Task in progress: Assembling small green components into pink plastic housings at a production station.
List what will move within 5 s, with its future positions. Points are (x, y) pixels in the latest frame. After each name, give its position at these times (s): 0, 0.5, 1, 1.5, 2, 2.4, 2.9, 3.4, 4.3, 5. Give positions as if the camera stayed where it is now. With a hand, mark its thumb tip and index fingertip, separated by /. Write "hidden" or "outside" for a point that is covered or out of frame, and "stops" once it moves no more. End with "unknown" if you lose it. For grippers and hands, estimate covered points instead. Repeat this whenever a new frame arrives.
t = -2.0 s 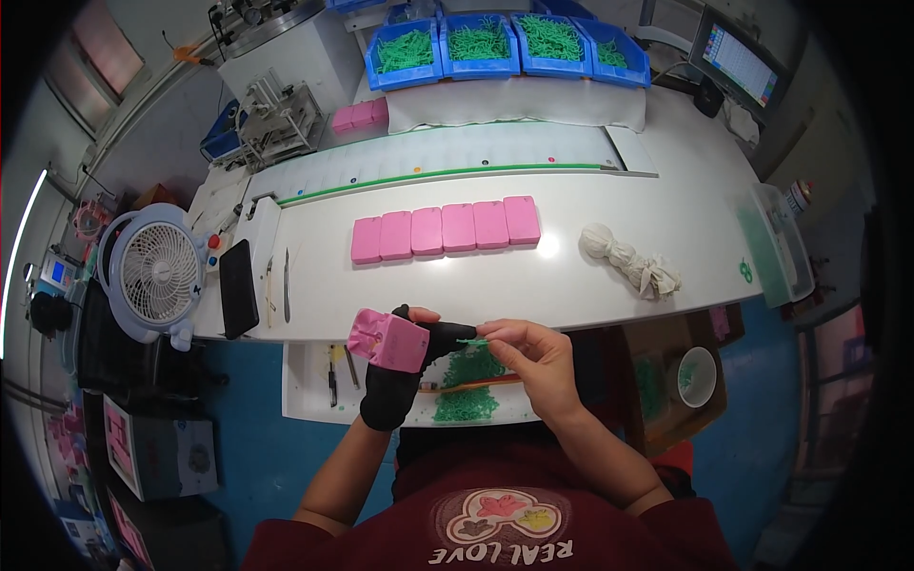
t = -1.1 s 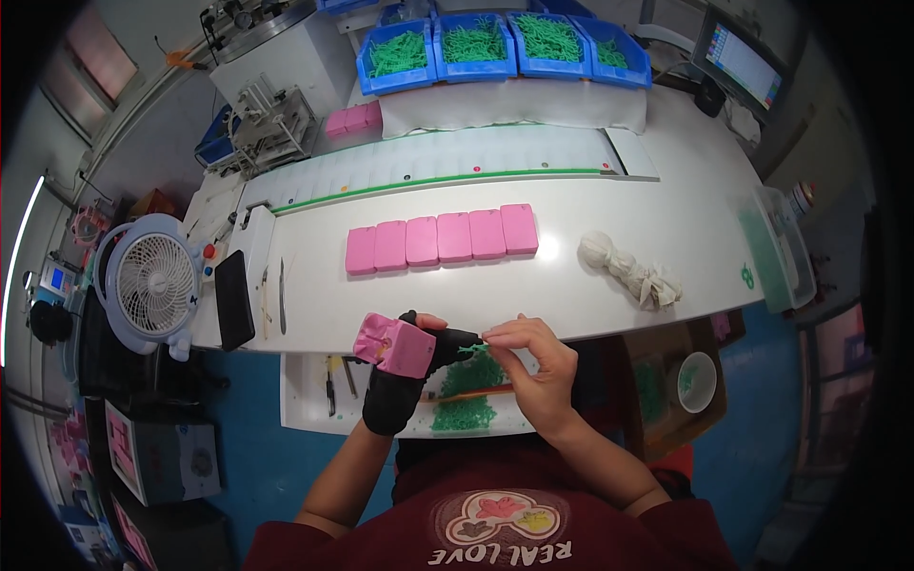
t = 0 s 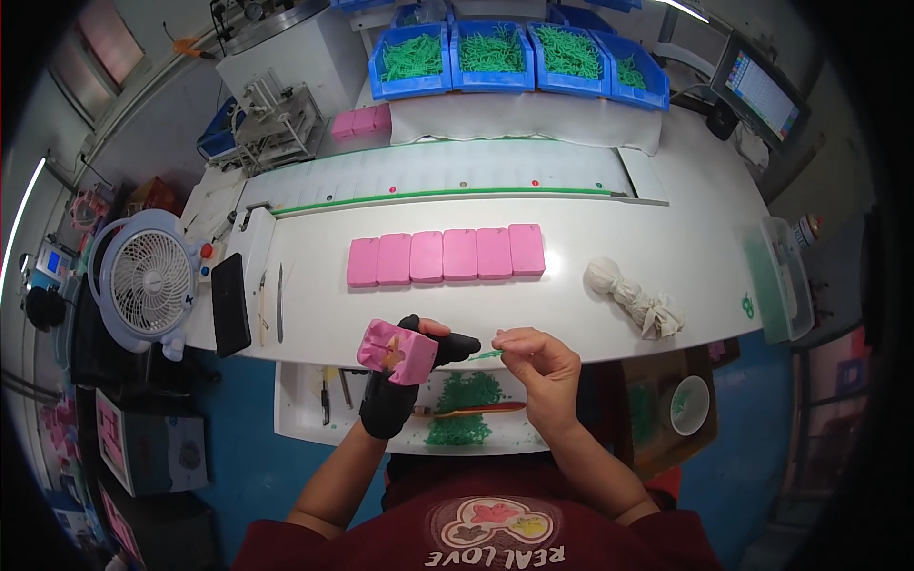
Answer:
pink rubber mold: (397, 351) (460, 333) (475, 292) (457, 312) (486, 389) (472, 415) (474, 422) (508, 436) (482, 143) (285, 216)
white tied cloth pouch: (633, 298) (633, 298) (633, 298) (633, 298) (577, 284) (507, 341) (583, 303) (611, 315) stops
small green molded piece: (487, 354) (618, 166) (512, 27) hidden hidden hidden hidden hidden hidden hidden
left hand: (414, 345)/(444, 332) (446, 334)/(444, 333) (481, 343)/(476, 328) (487, 362)/(474, 313) (500, 349)/(480, 310) (499, 352)/(481, 319) (500, 348)/(483, 301) (484, 320)/(491, 314) (454, 200)/(455, 160) (530, 286)/(522, 221)
right hand: (504, 355)/(504, 350) (630, 173)/(632, 171) (532, 30)/(534, 30) (581, 156)/(584, 138) (585, 323)/(571, 283) (551, 354)/(521, 328) (598, 324)/(584, 296) (505, 340)/(508, 325) (533, 340)/(528, 332) (531, 345)/(529, 337)

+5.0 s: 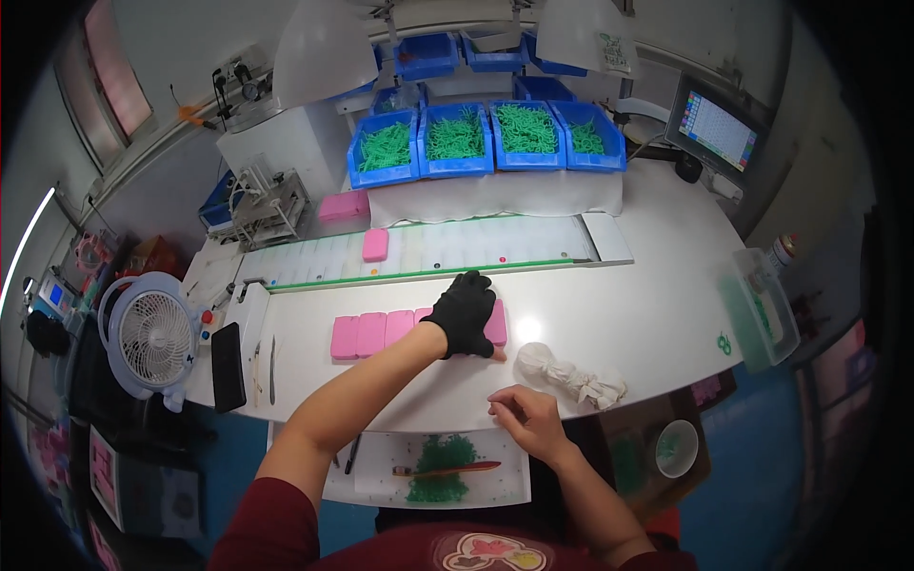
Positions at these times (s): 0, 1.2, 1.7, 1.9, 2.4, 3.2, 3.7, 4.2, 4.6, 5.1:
pink rubber mold: (494, 323) (444, 416) (460, 410) (454, 408) (426, 435) (425, 448) (410, 458) (381, 441) (394, 439) (378, 415)
small green molded piece: hidden hidden hidden (468, 400) (440, 425) (432, 439) (427, 447) (418, 444) (421, 440) (413, 407)
left hand: (497, 355)/(487, 296) (444, 420)/(440, 399) (452, 415)/(448, 396) (432, 405)/(433, 383) (447, 452)/(421, 408) (434, 456)/(420, 425) (435, 476)/(414, 435) (345, 437)/(418, 424) (389, 449)/(424, 419) (362, 415)/(400, 381)
right hand: (496, 408)/(494, 401) (457, 410)/(446, 396) (469, 408)/(470, 382) (479, 401)/(472, 380) (460, 418)/(450, 424) (447, 435)/(447, 436) (435, 436)/(434, 442) (435, 431)/(428, 437) (437, 421)/(442, 416) (420, 421)/(432, 403)

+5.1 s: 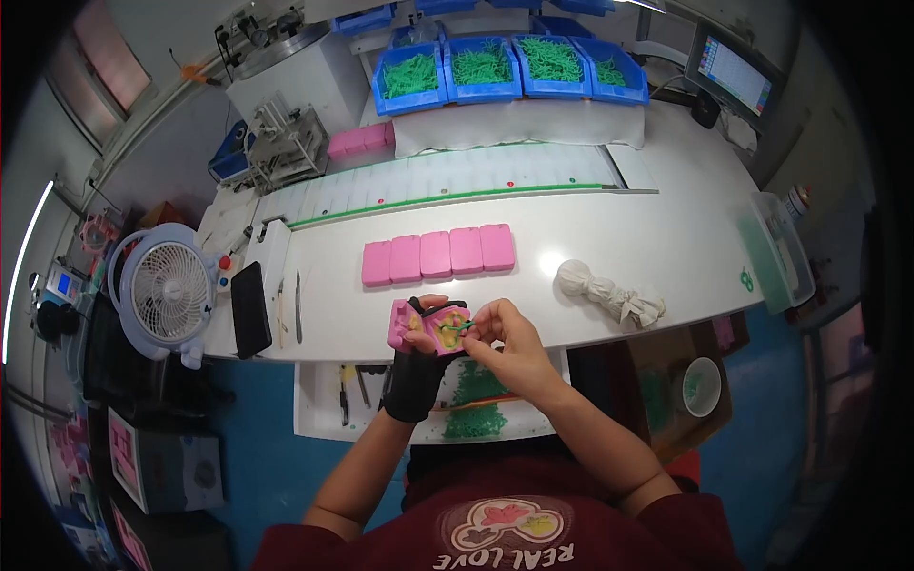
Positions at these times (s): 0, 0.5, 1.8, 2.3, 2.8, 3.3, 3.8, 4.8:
pink rubber mold: (428, 328) (438, 319) (441, 319) (385, 311) (399, 312) (423, 318) (422, 320) (408, 321)
small green molded piece: (457, 327) (439, 319) (453, 318) (492, 307) (499, 313) (494, 332) (493, 333) (493, 324)
left hand: (407, 334)/(441, 303) (452, 339)/(427, 292) (461, 324)/(447, 306) (389, 312)/(414, 296) (389, 318)/(446, 306) (426, 325)/(474, 317) (454, 328)/(470, 317) (409, 324)/(454, 317)
right hand: (464, 343)/(474, 324) (466, 345)/(478, 329) (454, 331)/(466, 331) (510, 298)/(509, 314) (518, 307)/(513, 321) (515, 324)/(508, 339) (514, 325)/(507, 341) (512, 326)/(503, 332)

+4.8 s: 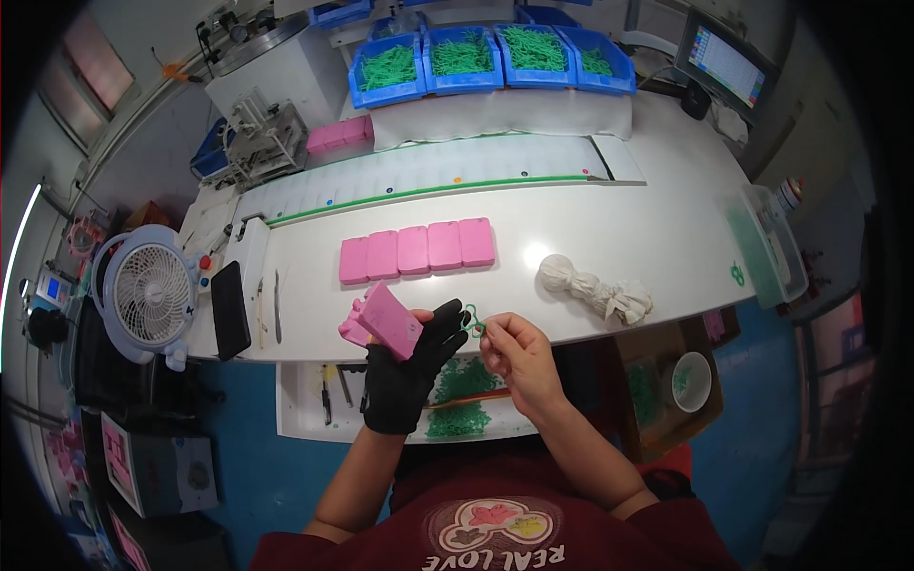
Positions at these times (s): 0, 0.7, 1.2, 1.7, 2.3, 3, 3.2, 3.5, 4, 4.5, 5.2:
pink rubber mold: (383, 321) (378, 328) (362, 322) (451, 361) (482, 359) (453, 345) (455, 343) (478, 334) (453, 316) (433, 311) (473, 325)
white tied cloth pouch: (594, 290) (594, 290) (594, 290) (594, 290) (594, 290) (594, 290) (594, 290) (594, 290) (548, 286) (476, 317) (582, 289)
left hand: (384, 324)/(430, 316) (366, 333)/(425, 321) (357, 325)/(400, 307) (454, 360)/(440, 342) (496, 364)/(484, 343) (459, 335)/(435, 330) (451, 330)/(427, 325) (485, 360)/(463, 322) (462, 339)/(442, 305) (460, 335)/(444, 307) (463, 310)/(468, 292)
right hand: (491, 324)/(481, 331) (487, 329)/(481, 338) (485, 339)/(479, 346) (473, 349)/(478, 344) (494, 338)/(490, 352) (488, 322)/(479, 322) (471, 334)/(467, 333) (496, 310)/(486, 318) (564, 312)/(555, 275) (505, 336)/(480, 303) (491, 335)/(504, 322)

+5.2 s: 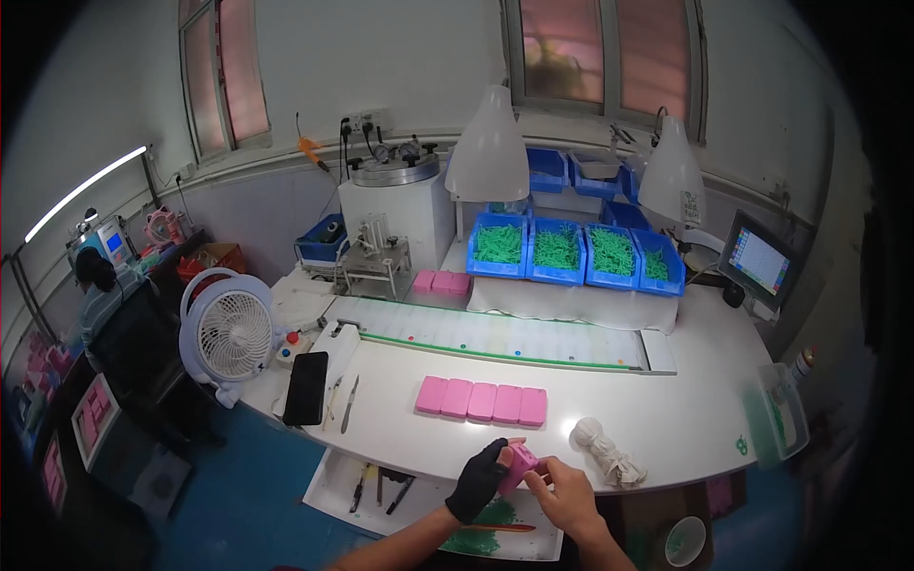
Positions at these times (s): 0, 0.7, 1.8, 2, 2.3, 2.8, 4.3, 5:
pink rubber mold: (517, 465) (502, 485) (513, 466) (521, 467) (529, 457) (546, 342) (474, 329) (474, 329)
pink rubber mold: (533, 407) (533, 407) (533, 407) (533, 407) (533, 407) (533, 407) (515, 478) (530, 462)
left hand: (515, 451)/(518, 441) (511, 467)/(515, 461) (513, 489)/(510, 446) (513, 489)/(510, 445) (513, 490)/(510, 440) (533, 366)/(529, 332) (500, 496)/(527, 446) (520, 473)/(513, 441)
right hand: (529, 475)/(541, 468) (515, 480)/(522, 468) (490, 489)/(506, 454) (496, 486)/(509, 455) (546, 467)/(544, 460) (542, 475)/(542, 479) (537, 464)/(512, 466) (529, 467)/(520, 458)

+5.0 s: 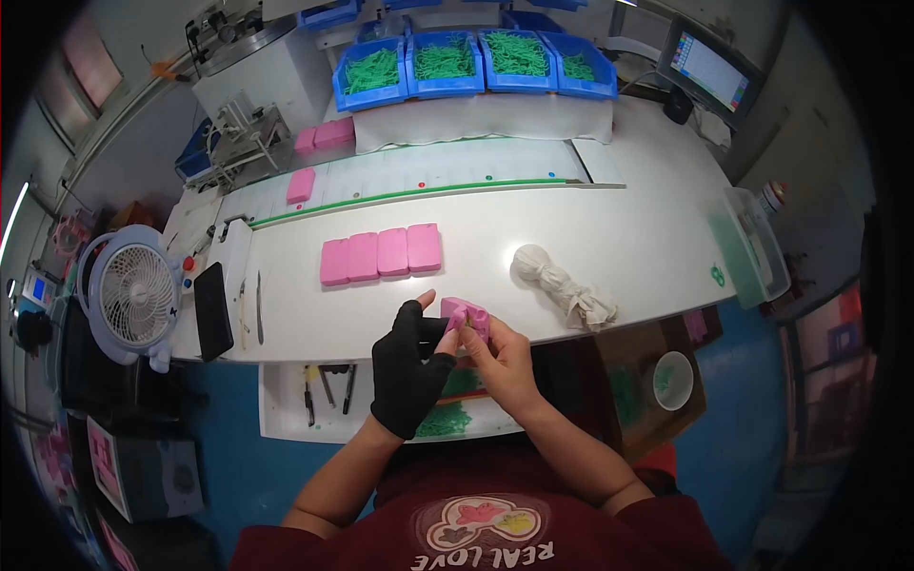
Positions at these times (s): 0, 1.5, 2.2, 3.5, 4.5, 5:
pink rubber mold: (464, 320) (444, 365) (407, 354) (389, 332) (400, 332) (377, 321)
small green molded piece: hidden (454, 355) (438, 373) (431, 328) (434, 329) (457, 308)
left hand: (456, 337)/(435, 297) (455, 384)/(434, 343) (403, 330)/(429, 342) (374, 317)/(408, 292) (395, 318)/(410, 289) (366, 313)/(398, 307)
right hand: (465, 326)/(455, 315) (464, 360)/(464, 361) (454, 360)/(452, 361) (441, 340)/(453, 332) (445, 325)/(451, 326) (480, 300)/(468, 321)

